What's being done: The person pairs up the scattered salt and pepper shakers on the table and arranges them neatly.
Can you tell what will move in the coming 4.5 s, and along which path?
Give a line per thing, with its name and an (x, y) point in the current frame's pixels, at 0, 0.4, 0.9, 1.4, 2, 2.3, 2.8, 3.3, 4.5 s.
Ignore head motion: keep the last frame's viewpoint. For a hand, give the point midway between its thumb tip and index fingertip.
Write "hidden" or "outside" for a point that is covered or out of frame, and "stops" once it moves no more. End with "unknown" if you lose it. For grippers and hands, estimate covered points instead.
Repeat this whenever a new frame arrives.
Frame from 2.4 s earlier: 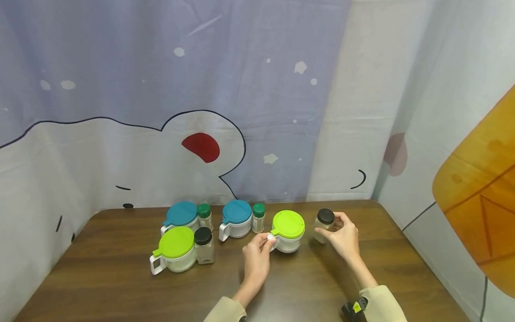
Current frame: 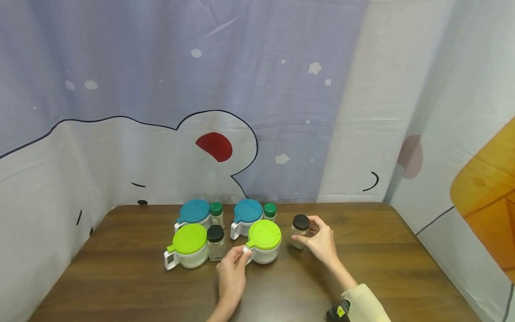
white seasoning pot with lime green lid: (264, 241) (261, 242) (259, 243) (256, 243) (254, 244) (253, 244) (253, 244) (253, 244) (249, 246)
glass shaker with black cap: (299, 232) (295, 233) (292, 235) (287, 236) (285, 237) (285, 236) (284, 237) (278, 240) (275, 241)
left hand: (248, 247) (245, 248) (243, 249) (240, 249) (238, 250) (236, 250) (235, 249) (235, 248) (231, 250)
right hand: (294, 228) (289, 228) (286, 230) (281, 232) (280, 233) (280, 233) (279, 234) (273, 236) (269, 237)

